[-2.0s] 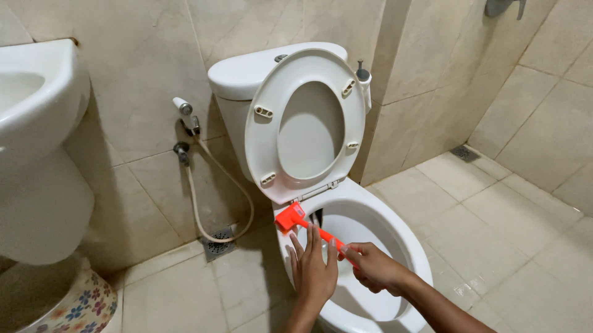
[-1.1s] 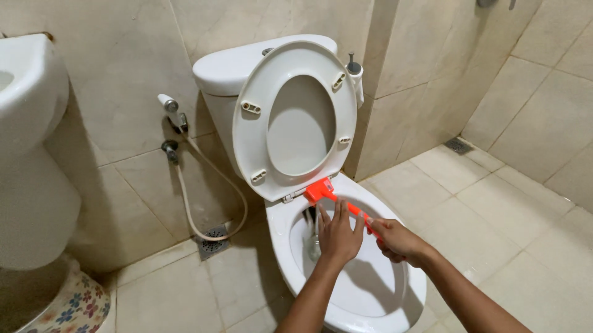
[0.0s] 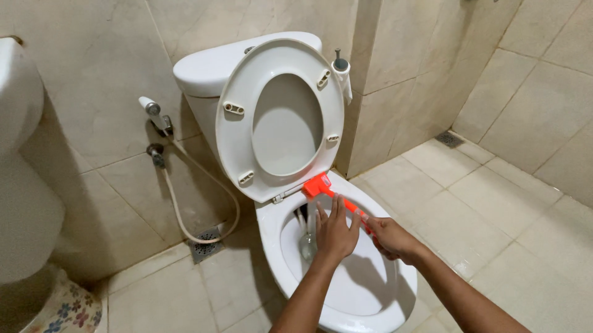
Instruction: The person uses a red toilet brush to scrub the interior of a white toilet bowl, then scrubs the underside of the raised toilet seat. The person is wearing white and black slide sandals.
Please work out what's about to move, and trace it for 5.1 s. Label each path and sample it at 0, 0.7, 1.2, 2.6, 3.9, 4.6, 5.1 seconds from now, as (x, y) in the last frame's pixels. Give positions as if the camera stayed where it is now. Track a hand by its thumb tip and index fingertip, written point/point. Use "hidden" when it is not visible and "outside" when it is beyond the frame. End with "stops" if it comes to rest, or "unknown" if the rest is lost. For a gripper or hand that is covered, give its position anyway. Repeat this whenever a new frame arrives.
red toilet brush: (339, 199) (306, 215) (336, 201) (294, 127) (291, 136) (289, 129) (288, 173)
left hand: (359, 213)/(337, 195) (328, 232)/(305, 213) (356, 217)/(335, 198) (316, 174)/(300, 141) (307, 183)/(294, 154) (304, 176)/(292, 146) (307, 216)/(292, 187)
right hand: (366, 216)/(371, 236) (333, 231)/(344, 255) (363, 218)/(373, 241) (323, 179)/(313, 198) (312, 188)/(303, 208) (308, 182)/(298, 201) (312, 217)/(306, 237)

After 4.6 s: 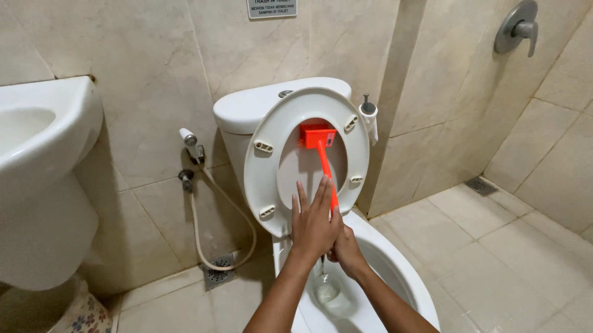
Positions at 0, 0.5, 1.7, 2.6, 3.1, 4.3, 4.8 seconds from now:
red toilet brush: (325, 164) (320, 205) (336, 180) (319, 222) (318, 187) (313, 209) (324, 167)
left hand: (337, 210)/(327, 180) (336, 250)/(324, 220) (349, 226)/(340, 196) (339, 265)/(323, 237) (336, 228)/(322, 199) (327, 253)/(314, 223) (338, 211)/(326, 179)
right hand: (340, 216)/(328, 234) (341, 253)/(333, 273) (355, 232)/(346, 255) (345, 262)/(338, 284) (340, 232)/(334, 258) (333, 255)/(325, 279) (342, 216)/(333, 244)

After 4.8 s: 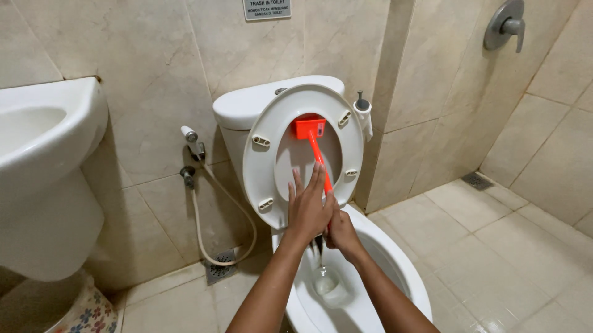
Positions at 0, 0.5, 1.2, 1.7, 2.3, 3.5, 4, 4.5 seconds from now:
red toilet brush: (318, 154) (318, 171) (316, 201) (309, 209) (306, 193) (325, 168) (321, 186) (317, 156)
left hand: (331, 195)/(320, 165) (331, 212)/(321, 184) (329, 242)/(319, 214) (325, 249)/(311, 222) (325, 234)/(309, 207) (337, 210)/(326, 179) (333, 229)/(323, 201) (332, 198)/(321, 167)
right hand: (336, 201)/(328, 227) (337, 217)/(331, 244) (337, 242)/(333, 269) (334, 250)/(329, 276) (332, 234)/(325, 259) (343, 212)/(335, 240) (340, 229)/(334, 254) (340, 199)/(333, 228)

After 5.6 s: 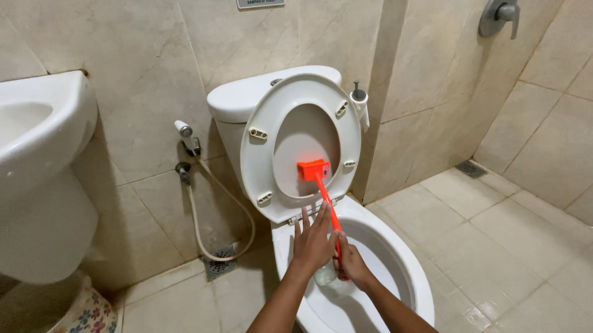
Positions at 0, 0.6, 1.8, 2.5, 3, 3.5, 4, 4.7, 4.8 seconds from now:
red toilet brush: (324, 192) (323, 187) (327, 181) (319, 169) (321, 172) (317, 195) (318, 191) (319, 206) (320, 206)
left hand: (337, 233)/(327, 205) (338, 226)/(325, 200) (339, 218)/(328, 191) (333, 210)/(322, 182) (331, 210)/(321, 183) (328, 235)/(318, 208) (332, 231)/(320, 205) (333, 244)/(321, 218) (333, 244)/(321, 218)
right hand: (344, 233)/(338, 257) (344, 225)/(341, 249) (347, 220)/(341, 246) (341, 212)/(335, 238) (336, 213)/(328, 241) (336, 235)/(332, 262) (339, 232)/(335, 257) (341, 241)/(337, 268) (340, 241)/(338, 268)

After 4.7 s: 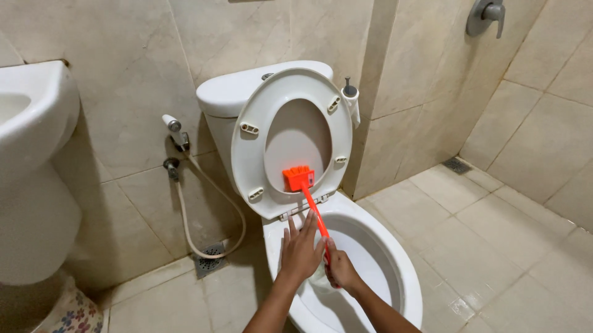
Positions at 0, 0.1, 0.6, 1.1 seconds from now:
red toilet brush: (311, 202) (312, 202) (311, 183) (312, 157)
left hand: (326, 239)/(313, 213) (325, 239)/(313, 213) (325, 221)/(313, 195) (326, 197)/(313, 168)
right hand: (333, 237)/(329, 264) (332, 236)/(330, 263) (333, 221)/(328, 247) (333, 196)/(327, 224)

